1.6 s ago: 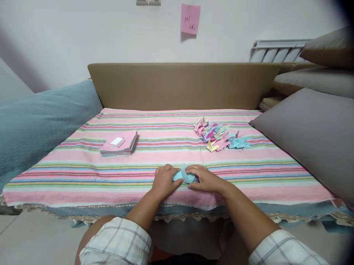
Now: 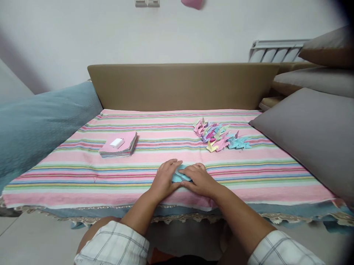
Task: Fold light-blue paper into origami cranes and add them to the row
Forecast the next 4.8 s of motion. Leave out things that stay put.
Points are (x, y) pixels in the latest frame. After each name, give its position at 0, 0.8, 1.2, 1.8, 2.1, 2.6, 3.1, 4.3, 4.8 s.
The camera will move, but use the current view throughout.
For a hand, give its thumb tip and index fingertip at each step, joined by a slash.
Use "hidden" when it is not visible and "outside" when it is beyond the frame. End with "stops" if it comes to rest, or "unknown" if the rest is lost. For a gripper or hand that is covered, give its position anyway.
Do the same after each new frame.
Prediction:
left hand: (183, 183)/(183, 163) (181, 183)/(179, 181) (181, 183)/(180, 181) (180, 183)/(178, 180) (180, 182)/(177, 180) (174, 178)/(178, 168) (173, 172)/(176, 167) (176, 166)/(175, 167) (179, 167)/(175, 161)
right hand: (181, 183)/(178, 173) (186, 183)/(186, 179) (187, 169)/(185, 165) (187, 171)/(179, 169) (189, 172)/(179, 171) (185, 174)/(183, 173) (183, 174)/(182, 171) (182, 177)/(178, 169) (182, 178)/(178, 172)

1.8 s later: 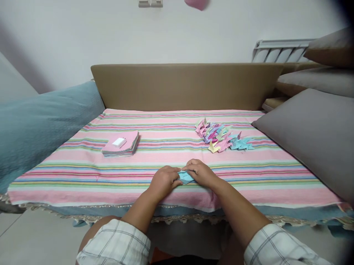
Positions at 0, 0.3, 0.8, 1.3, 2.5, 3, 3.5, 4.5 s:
light-blue origami paper: (185, 177) (185, 177) (184, 178) (182, 180) (180, 181) stops
left hand: (182, 183)/(180, 180) (181, 182)/(179, 180) (175, 178)/(180, 168) (175, 172)/(177, 167) (178, 166)/(177, 167) (180, 167)/(176, 161) (181, 167)/(178, 163) (182, 166)/(180, 170)
right hand: (189, 171)/(180, 170) (190, 173)/(181, 171) (187, 174)/(184, 173) (185, 174)/(184, 171) (184, 177)/(180, 169) (184, 178)/(179, 172) (184, 172)/(180, 171) (183, 171)/(183, 173)

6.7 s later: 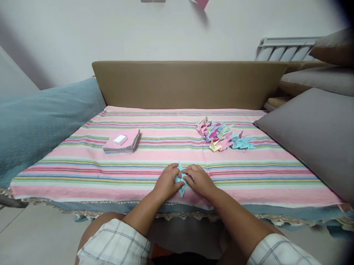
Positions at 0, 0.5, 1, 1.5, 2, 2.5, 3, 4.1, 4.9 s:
left hand: (182, 184)/(181, 179) (181, 185)/(184, 183) (180, 183)/(183, 181) (177, 191)/(186, 190) (175, 189)/(184, 191) (172, 177)/(177, 171) (174, 176)/(179, 168) (177, 178)/(180, 172) (178, 178)/(180, 174)
right hand: (185, 178)/(181, 173) (185, 176)/(181, 171) (186, 174)/(182, 173) (186, 179)/(180, 176) (185, 184)/(180, 176) (184, 190)/(180, 176) (184, 177)/(178, 167) (184, 172)/(176, 166) (189, 181)/(180, 184)

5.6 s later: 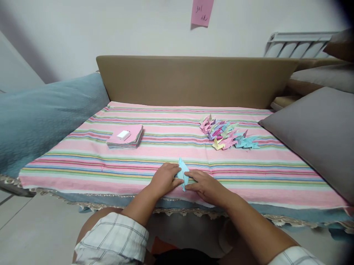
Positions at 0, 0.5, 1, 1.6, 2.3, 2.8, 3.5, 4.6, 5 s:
left hand: (183, 182)/(183, 170) (181, 183)/(183, 179) (183, 179)/(182, 180) (183, 179)/(182, 177) (181, 180)/(180, 174) stops
right hand: (194, 189)/(185, 190) (195, 189)/(185, 189) (194, 189)/(184, 191) (194, 191)/(184, 191) (188, 173)/(181, 169) (185, 166)/(181, 161) (186, 165)/(181, 158) (186, 167)/(182, 164) (185, 167)/(182, 165)

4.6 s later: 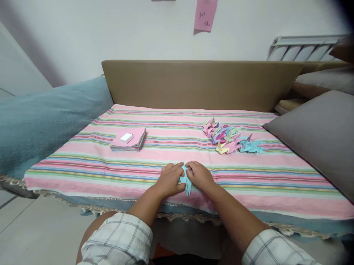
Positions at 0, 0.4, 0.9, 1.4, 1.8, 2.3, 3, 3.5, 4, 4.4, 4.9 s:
left hand: (182, 186)/(183, 178) (182, 186)/(183, 178) (183, 184)/(182, 175) (184, 162)/(185, 165) (186, 162)/(186, 164) (186, 161)/(185, 164) (183, 160)/(183, 161) (183, 177)/(184, 173) (183, 178)/(187, 170) (182, 177)/(185, 164) (183, 178)/(187, 174)

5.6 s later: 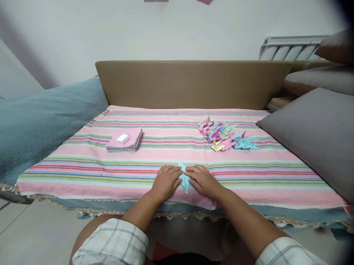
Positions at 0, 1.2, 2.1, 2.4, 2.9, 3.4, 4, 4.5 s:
left hand: (182, 180)/(185, 173) (183, 185)/(184, 173) (187, 194)/(184, 173) stops
right hand: (189, 180)/(182, 174) (188, 191)/(186, 181) (189, 187)/(187, 181) (191, 180)/(187, 175) (189, 183)/(187, 173) (190, 183)/(187, 180) (186, 176)/(183, 169) (184, 170)/(180, 162)

